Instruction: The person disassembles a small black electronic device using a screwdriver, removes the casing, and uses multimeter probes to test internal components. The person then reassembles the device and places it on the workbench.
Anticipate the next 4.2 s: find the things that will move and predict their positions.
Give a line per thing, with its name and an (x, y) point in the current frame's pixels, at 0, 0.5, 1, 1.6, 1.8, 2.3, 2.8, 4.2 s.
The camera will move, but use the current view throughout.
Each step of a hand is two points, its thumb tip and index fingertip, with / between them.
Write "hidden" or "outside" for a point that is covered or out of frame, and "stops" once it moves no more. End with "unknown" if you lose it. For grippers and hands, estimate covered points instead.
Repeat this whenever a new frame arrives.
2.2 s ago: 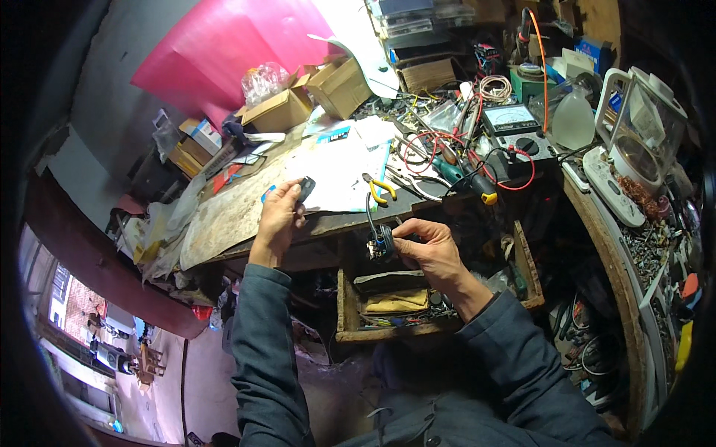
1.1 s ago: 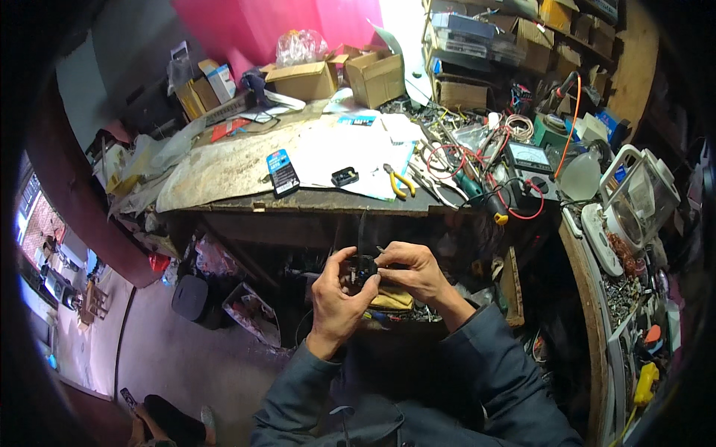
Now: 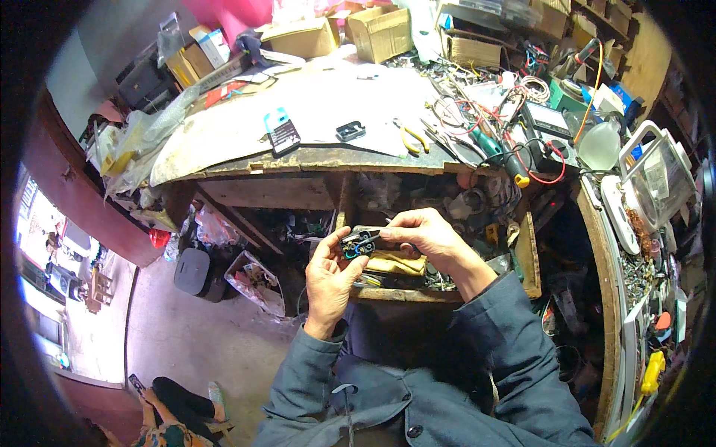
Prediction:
small opened black device with short cable: (358, 244) (360, 244) (362, 245) (357, 248) (362, 250) (374, 243) (394, 237) (398, 234)
teal-handled screwdriver: (389, 221) (390, 221) (388, 219) (423, 213) (434, 212) (456, 251) (464, 278) (464, 278)
pair of red and black multimeter probes: (510, 108) (510, 108) (510, 108) (510, 108) (510, 108) (510, 108) (510, 108) (524, 89)
left hand: (365, 258)/(348, 228) (367, 259)/(350, 228) (350, 246)/(352, 230) (347, 246)/(351, 232) (351, 244)/(357, 232) (366, 236)/(373, 224) (388, 229)/(391, 217) (404, 244)/(399, 216)
right hand: (383, 235)/(385, 237) (384, 236)/(386, 238) (383, 240)/(385, 241) (381, 233)/(375, 231) (431, 202)/(419, 187) (460, 255)/(461, 245) (514, 103)/(521, 107) (528, 80)/(516, 73)

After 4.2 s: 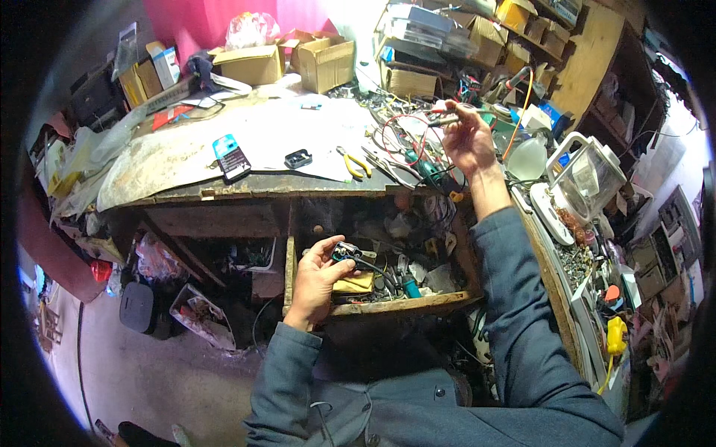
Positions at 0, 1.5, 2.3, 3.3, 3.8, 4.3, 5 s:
pair of red and black multimeter probes: (456, 116) (388, 224) (385, 223) (410, 209) (428, 210) (485, 206) hidden
right hand: (461, 108)/(450, 103) (372, 228)/(372, 234) (369, 229)/(368, 236) (394, 205)/(395, 213) (412, 220)/(420, 228) (476, 209)/(486, 220) (411, 241)/(413, 239)

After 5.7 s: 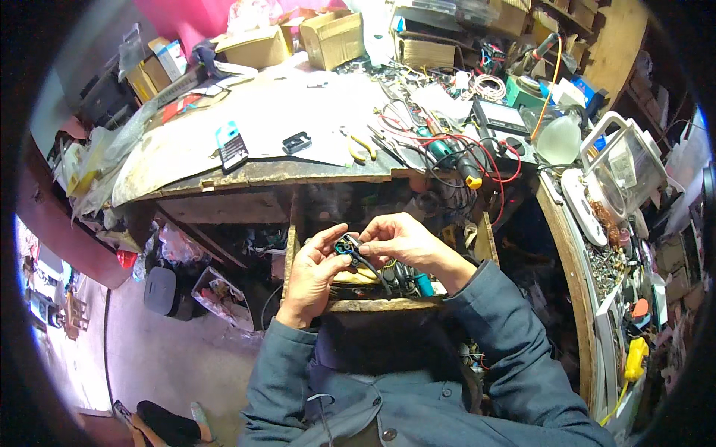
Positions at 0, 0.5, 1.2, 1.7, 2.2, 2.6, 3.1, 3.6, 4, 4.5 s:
left hand: (347, 258)/(344, 228) (343, 257)/(343, 226) (343, 253)/(335, 225) (343, 249)/(338, 225) (344, 252)/(339, 227) (340, 249)/(337, 225) (336, 245)/(335, 225) (333, 243)/(335, 226) (332, 241)/(335, 227) (338, 246)/(334, 227)
right hand: (359, 247)/(360, 246) (358, 247)/(359, 245) (358, 244)/(359, 239) (359, 244)/(353, 228) (360, 249)/(354, 238) stops

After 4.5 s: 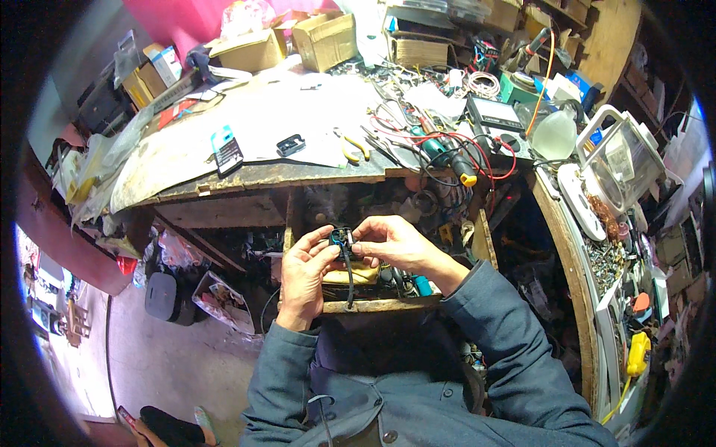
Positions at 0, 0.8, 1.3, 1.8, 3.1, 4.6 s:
pair of red and black multimeter probes: hidden hidden (498, 204) (510, 233) (427, 230) (410, 227)
right hand: (354, 248)/(352, 244) (397, 216)/(397, 215) (485, 210)/(487, 216) (508, 242)/(513, 240) (409, 234)/(415, 229) (388, 224)/(383, 222)

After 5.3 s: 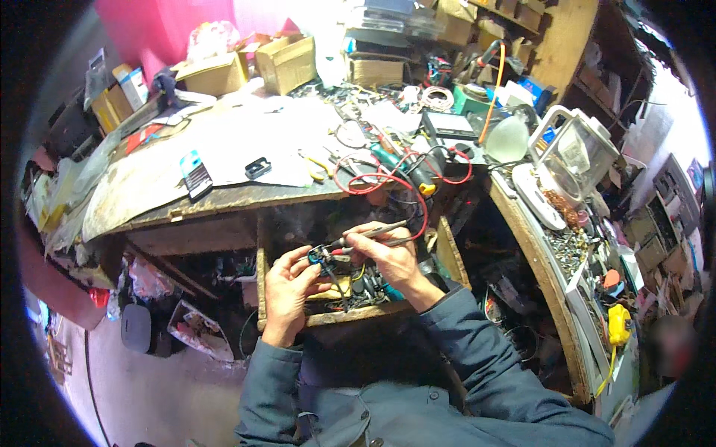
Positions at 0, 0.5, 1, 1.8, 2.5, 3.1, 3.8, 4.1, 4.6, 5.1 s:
pair of red and black multimeter probes: (373, 238) (379, 238) (373, 245) (374, 249) (373, 252) (375, 251) (382, 234) (380, 237) (420, 232) hidden
right hand: (354, 238)/(349, 236) (358, 236)/(355, 237) (350, 247)/(348, 244) (346, 254)/(347, 248) (345, 256)/(345, 249) (345, 256)/(345, 249) (363, 231)/(363, 241) (365, 237)/(366, 239) (397, 236)/(402, 220) (393, 257)/(399, 241)

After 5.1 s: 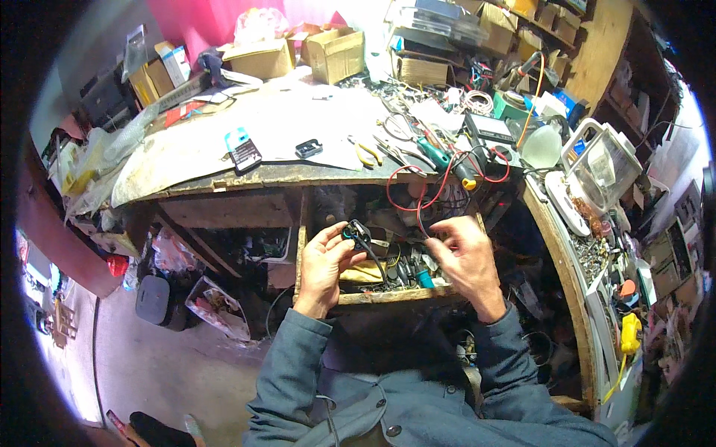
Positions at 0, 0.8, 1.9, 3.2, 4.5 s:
right hand: (431, 244)/(438, 230) (368, 257)/(373, 263) (380, 245)/(377, 254) (373, 250)/(372, 252) (370, 258)/(371, 258)

